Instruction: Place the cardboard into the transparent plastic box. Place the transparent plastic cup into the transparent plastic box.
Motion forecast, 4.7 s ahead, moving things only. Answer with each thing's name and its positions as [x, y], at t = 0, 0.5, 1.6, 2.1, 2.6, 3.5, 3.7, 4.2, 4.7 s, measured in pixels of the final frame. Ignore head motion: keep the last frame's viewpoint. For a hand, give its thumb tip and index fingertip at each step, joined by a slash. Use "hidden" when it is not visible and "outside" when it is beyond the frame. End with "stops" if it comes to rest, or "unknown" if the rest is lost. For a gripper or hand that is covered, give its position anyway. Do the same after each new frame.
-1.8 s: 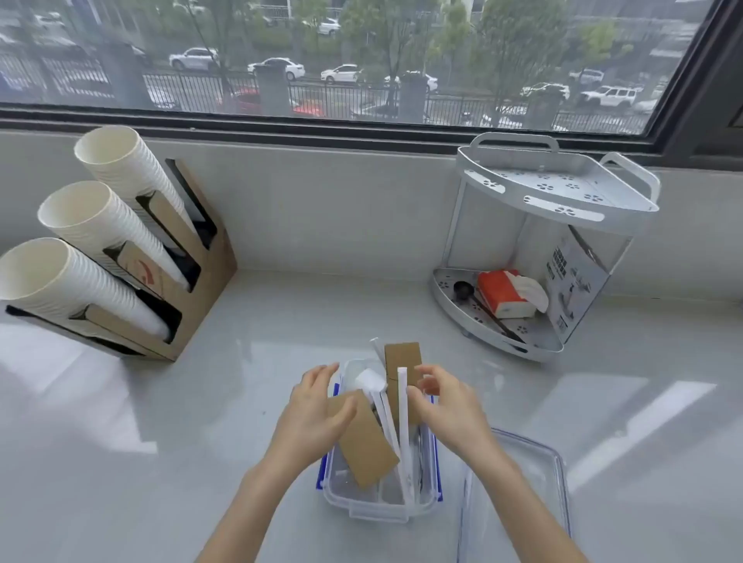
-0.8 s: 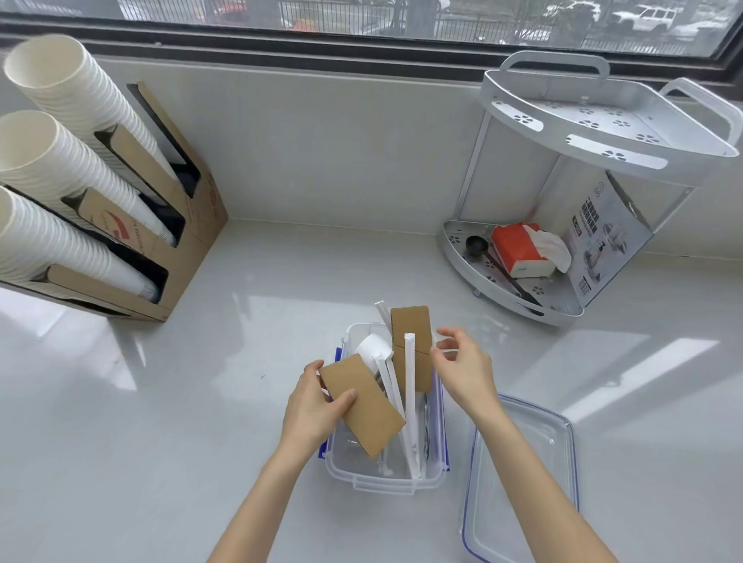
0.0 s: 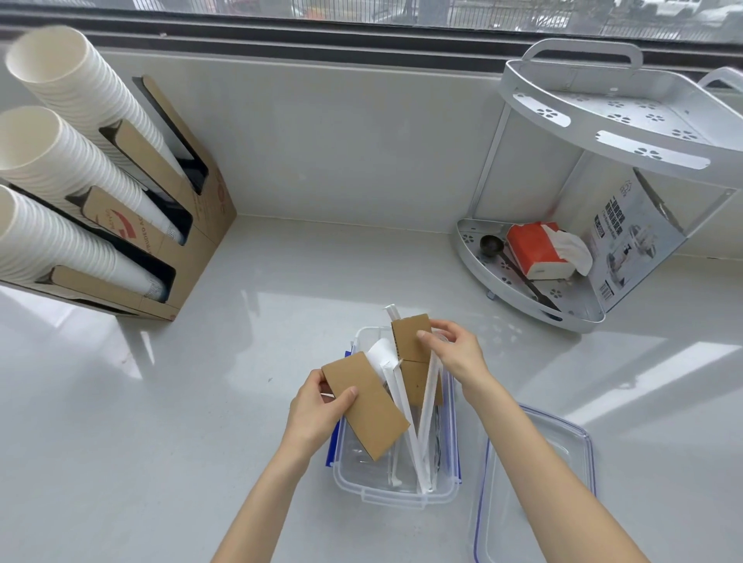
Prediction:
brown cardboard piece: [366, 405] [366, 391] [391, 429] [380, 439] [363, 417] [337, 429] [338, 435] [357, 428] [358, 421]
brown cardboard piece: [416, 358] [423, 345] [405, 416] [382, 418] [365, 396] [341, 407] [342, 413] [358, 405] [359, 400]
left hand: [354, 384]/[341, 369] [354, 370]/[351, 359] [386, 368]/[410, 354] [390, 405]/[405, 381] [354, 378]/[354, 385] [330, 390]/[326, 396] [333, 396]/[327, 400] [347, 404]/[340, 402] [351, 412]/[341, 405]
right hand: [416, 330]/[422, 322] [436, 316]/[440, 313] [400, 352]/[413, 354] [398, 369]/[396, 346] [361, 356]/[368, 330] [366, 455]/[369, 422] [369, 466]/[373, 420] [391, 467]/[393, 423] [386, 420]/[382, 391]

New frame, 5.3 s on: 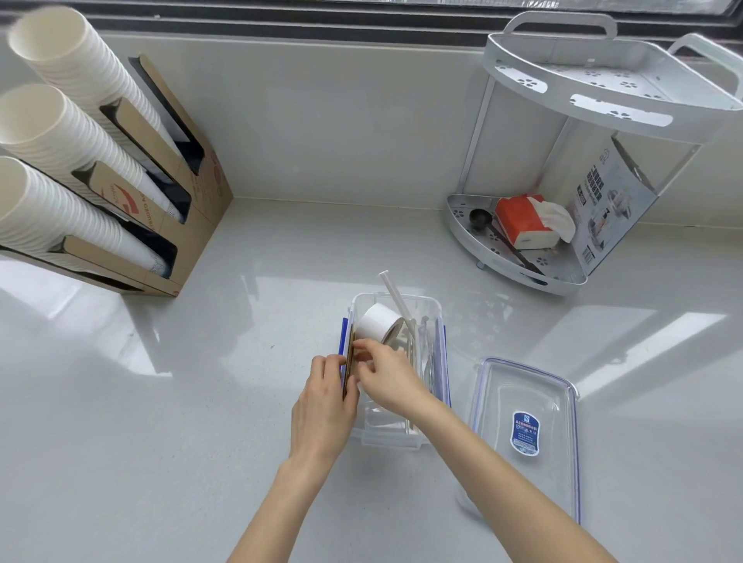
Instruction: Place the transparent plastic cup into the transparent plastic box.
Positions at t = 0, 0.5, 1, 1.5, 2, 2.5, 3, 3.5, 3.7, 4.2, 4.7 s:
brown cardboard piece: [348, 360] [352, 374] [356, 374] [359, 356] stops
brown cardboard piece: [351, 360] [355, 374] [359, 373] [361, 367] stops
small transparent plastic cup: [382, 417] [382, 417] [382, 417] [382, 417] [403, 411] [393, 379] [395, 388] [387, 369] [381, 366] [379, 385] [375, 400]
small transparent plastic cup: hidden hidden [385, 373] [389, 365] [414, 351] [429, 343] [409, 368] [387, 358] [383, 359] [380, 381] [376, 395]
left hand: [351, 372]/[343, 360] [355, 379]/[350, 348] [372, 378]/[362, 367] [404, 405]/[391, 379] [405, 410]/[395, 376] [392, 374]/[382, 334] [410, 384]/[393, 347] [397, 369]/[375, 328] [394, 361]/[369, 327] [384, 391]/[376, 373] [378, 362]/[376, 338]
right hand: [365, 359]/[350, 342] [366, 357]/[347, 346] [394, 363]/[392, 350] [410, 358]/[397, 351] [441, 346]/[420, 341] [462, 343]/[449, 332] [423, 356]/[406, 353] [396, 363]/[400, 356] [393, 356]/[397, 351] [382, 377]/[382, 372] [392, 351]/[387, 348]

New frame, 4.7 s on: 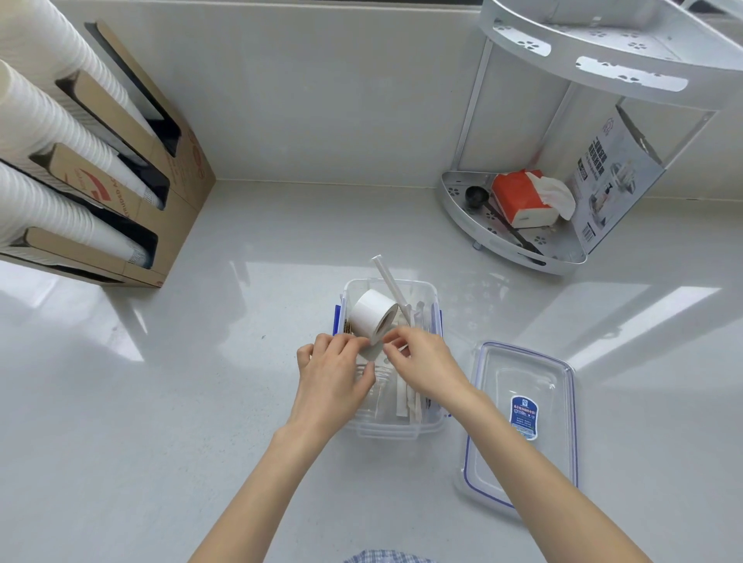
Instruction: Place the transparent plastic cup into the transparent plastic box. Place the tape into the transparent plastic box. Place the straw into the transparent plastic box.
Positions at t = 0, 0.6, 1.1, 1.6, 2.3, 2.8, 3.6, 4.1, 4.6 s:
paper-wrapped straw: [395, 290] [395, 290] [395, 290] [389, 285] [390, 278] [409, 260] [415, 291] [412, 362] [415, 366]
left hand: [373, 352]/[370, 327] [386, 307]/[368, 283] [367, 297]/[371, 295] [366, 306]/[374, 286] [388, 257]/[389, 266] [406, 218]/[407, 218] [405, 249]/[408, 241] [401, 335]/[402, 319] [402, 352]/[408, 331]
right hand: [387, 340]/[381, 337] [398, 314]/[391, 289] [389, 306]/[398, 302] [397, 298]/[394, 294] [389, 266]/[392, 272] [407, 227]/[408, 236] [412, 253]/[410, 255] [418, 326]/[413, 312] [432, 318]/[425, 299]

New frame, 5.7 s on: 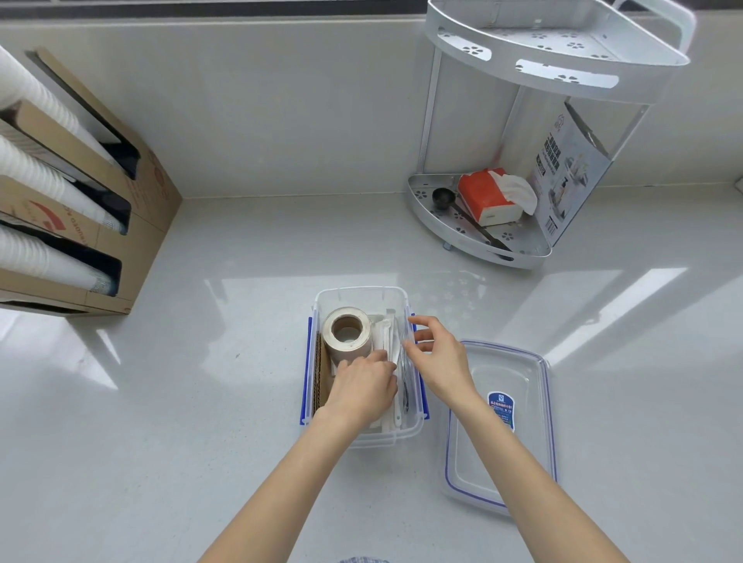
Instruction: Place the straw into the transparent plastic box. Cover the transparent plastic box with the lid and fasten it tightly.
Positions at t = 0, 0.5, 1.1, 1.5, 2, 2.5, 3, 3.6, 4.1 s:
clear lid with blue seal: [500, 423] [500, 423] [498, 423] [498, 422] [516, 399] [414, 347] [368, 356] stops
left hand: [391, 370]/[391, 365] [410, 335]/[418, 322] [486, 414]/[455, 374] [486, 422]/[454, 377] [494, 399]/[477, 349] [363, 353]/[368, 309] [311, 366]/[319, 321] [313, 365]/[312, 326] [319, 365]/[308, 338]
right hand: [407, 337]/[407, 315] [447, 341]/[442, 325] [534, 399]/[552, 393] [543, 411]/[551, 412] [566, 386]/[562, 387] [466, 337]/[463, 336] [416, 342]/[414, 341] [407, 336]/[415, 316] [402, 354]/[407, 363]

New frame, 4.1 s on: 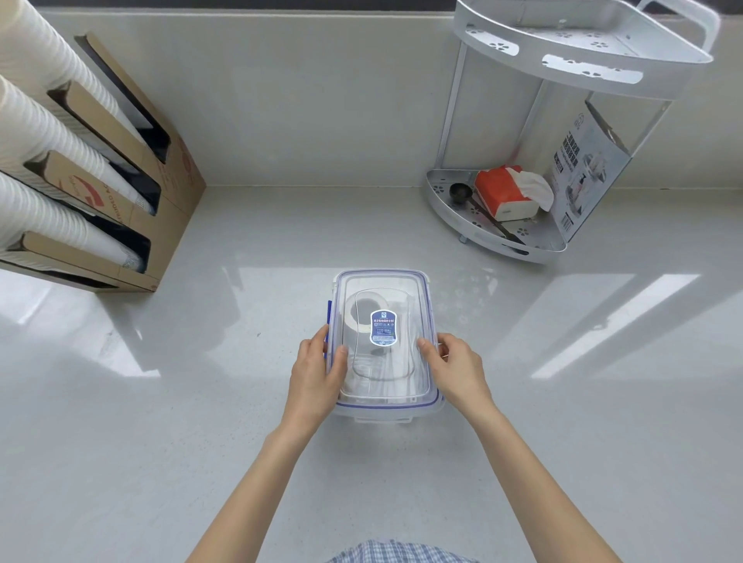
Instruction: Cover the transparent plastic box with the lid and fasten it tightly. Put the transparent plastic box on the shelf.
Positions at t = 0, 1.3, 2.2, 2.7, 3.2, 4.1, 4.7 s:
clear lid with blue seal: [383, 338] [383, 338] [383, 338] [382, 339] [382, 339] [383, 338] [401, 319]
transparent box with blue latches: [383, 352] [383, 352] [383, 352] [383, 352] [383, 352] [383, 351] [398, 332]
left hand: [341, 343]/[330, 318] [342, 343]/[331, 359] [342, 342]/[333, 354] [347, 342]/[328, 348] [339, 342]/[338, 348] [345, 345]/[341, 352] [357, 320]/[352, 343]
right hand: [420, 337]/[424, 346] [424, 336]/[427, 339] [429, 334]/[428, 339] [429, 336]/[424, 339] [427, 336]/[429, 334] [424, 345]/[433, 338] [448, 322]/[443, 331]

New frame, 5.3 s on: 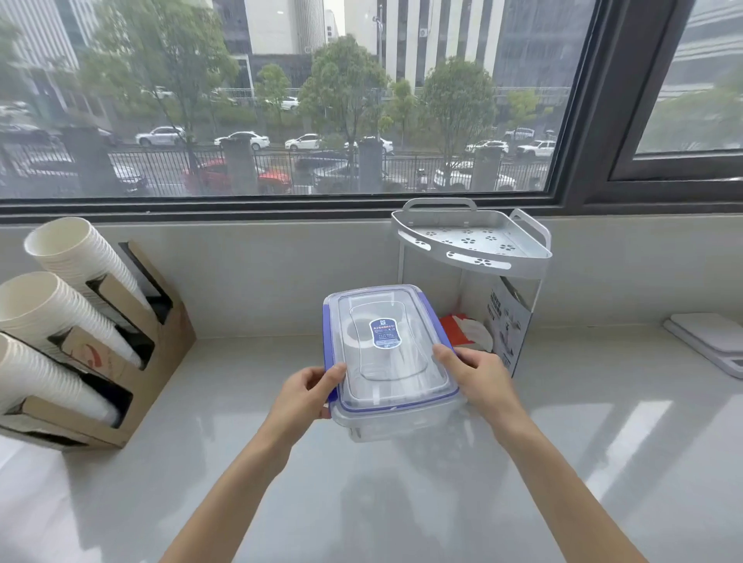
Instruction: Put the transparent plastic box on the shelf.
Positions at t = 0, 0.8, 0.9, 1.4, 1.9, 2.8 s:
clear lid with blue seal: [387, 345] [451, 189] [464, 176] [475, 175] [475, 184] [472, 199]
transparent box with blue latches: [389, 366] [454, 212] [467, 198] [477, 194] [475, 203] [473, 215]
left hand: [342, 356]/[348, 372] [415, 198]/[415, 219] [429, 187]/[429, 209] [452, 191]/[453, 205] [459, 191]/[455, 207] [470, 215]/[465, 232]
right hand: [434, 339]/[444, 378] [501, 180]/[541, 203] [511, 170]/[548, 189] [519, 164]/[513, 179] [513, 179]/[509, 186] [513, 184]/[509, 190]

